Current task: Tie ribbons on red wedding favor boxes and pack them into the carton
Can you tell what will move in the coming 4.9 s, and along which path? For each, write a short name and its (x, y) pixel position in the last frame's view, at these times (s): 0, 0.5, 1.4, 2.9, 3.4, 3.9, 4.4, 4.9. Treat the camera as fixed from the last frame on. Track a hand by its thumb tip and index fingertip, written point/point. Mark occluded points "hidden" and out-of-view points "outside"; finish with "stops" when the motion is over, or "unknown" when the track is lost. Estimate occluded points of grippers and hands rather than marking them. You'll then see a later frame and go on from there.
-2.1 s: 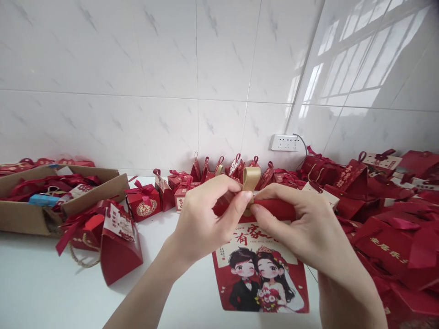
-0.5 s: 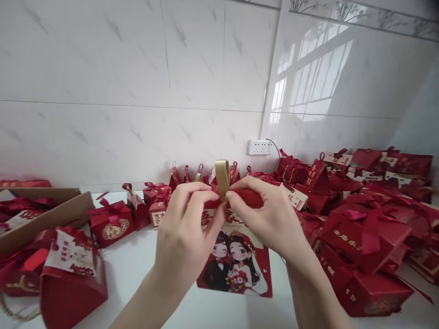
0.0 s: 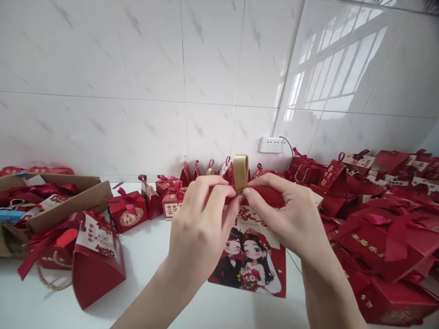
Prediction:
red favor box with cartoon bride and groom and gold loop handle: (248, 247) (245, 249) (250, 264) (245, 263) (247, 262) (242, 252) (247, 250) (248, 224)
left hand: (234, 197)/(235, 196) (231, 199)/(235, 201) (229, 192)/(227, 205) (224, 191)/(222, 203) (225, 190)/(223, 200) (225, 189)/(222, 201) (230, 188)/(226, 198) (229, 182)/(239, 178)
right hand: (248, 192)/(247, 196) (245, 193)/(242, 197) (244, 210)/(244, 203) (242, 208)/(239, 213) (243, 210)/(244, 215) (235, 199)/(236, 186) (240, 202)/(243, 206) (259, 173)/(264, 180)

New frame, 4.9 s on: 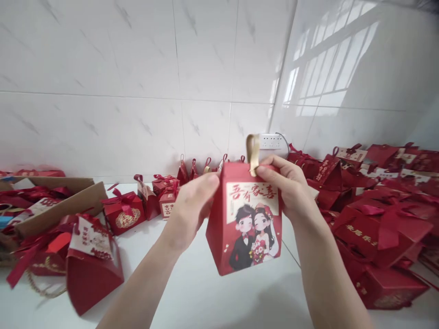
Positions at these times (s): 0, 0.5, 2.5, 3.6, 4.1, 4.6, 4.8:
red favor box with cartoon bride and groom and gold loop handle: (247, 219) (272, 203) (266, 224) (234, 240) (234, 241) (234, 236) (234, 237)
left hand: (228, 178)/(237, 174) (275, 236)/(268, 182) (222, 175)/(233, 182) (227, 185)/(229, 197) (225, 183)/(228, 195) (228, 193)/(230, 194) (228, 193)/(230, 195)
right hand: (256, 168)/(262, 175) (276, 152)/(265, 166) (265, 165)/(258, 161) (237, 195)/(230, 198) (239, 198)/(238, 205) (241, 197)/(235, 202) (241, 197)/(235, 201)

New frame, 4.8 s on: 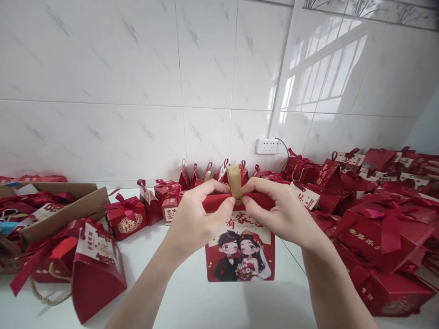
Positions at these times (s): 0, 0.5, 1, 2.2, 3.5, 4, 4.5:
red favor box with cartoon bride and groom and gold loop handle: (240, 239) (242, 243) (246, 243) (248, 254) (308, 238) (260, 196) (266, 209)
left hand: (233, 197)/(234, 199) (237, 206)/(243, 211) (243, 201)/(246, 204) (242, 206)/(243, 216) (312, 284)/(349, 232) (228, 180)/(252, 187) (262, 243)/(249, 185)
right hand: (245, 200)/(240, 205) (241, 190)/(244, 199) (238, 188)/(244, 198) (236, 190)/(239, 198) (328, 177)/(275, 182) unknown

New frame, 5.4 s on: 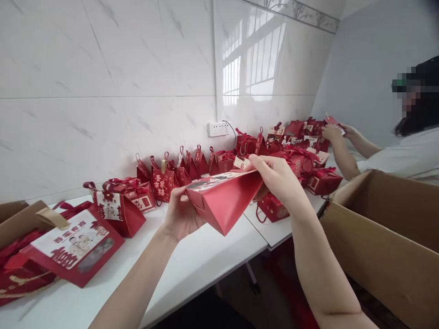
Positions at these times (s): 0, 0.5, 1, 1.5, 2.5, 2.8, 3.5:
red favor box with cartoon bride and groom and gold loop handle: (223, 196) (258, 225) outside outside outside (433, 204) outside
left hand: (190, 186)/(206, 184) (230, 217)/(248, 210) (382, 253)/(378, 239) outside (429, 200)/(419, 205) unknown
right hand: (249, 156)/(247, 174) (269, 190)/(263, 195) outside outside outside outside outside

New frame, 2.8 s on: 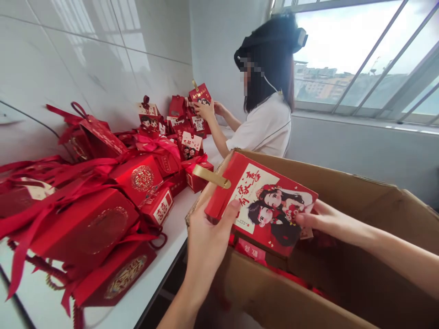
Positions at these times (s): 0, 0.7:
red favor box with cartoon bride and groom and gold loop handle: (264, 206) (275, 202)
right hand: (291, 209)/(275, 186) (285, 219)/(276, 195)

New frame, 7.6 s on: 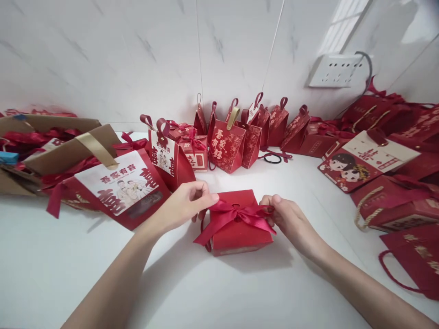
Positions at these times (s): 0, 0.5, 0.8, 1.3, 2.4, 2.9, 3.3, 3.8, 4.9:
red hexagonal favor box with satin ribbon bow: (237, 222) (237, 220) (245, 218) (246, 215) (250, 195) (254, 190) (251, 192) (242, 200) (241, 203)
left hand: (219, 193)/(202, 204) (218, 190)/(207, 205) (224, 192)/(211, 211) (224, 193)/(213, 210) (231, 204)/(222, 210) (251, 228)/(236, 238) (207, 204)/(203, 207) (241, 202)/(225, 173) (244, 199)/(228, 178)
right hand: (266, 195)/(268, 221) (260, 214)/(265, 230) (271, 201)/(277, 224) (273, 205)/(291, 221) (263, 217)/(269, 170) (261, 213)/(272, 163) (265, 215)/(267, 166) (289, 209)/(261, 192) (269, 227)/(279, 223)

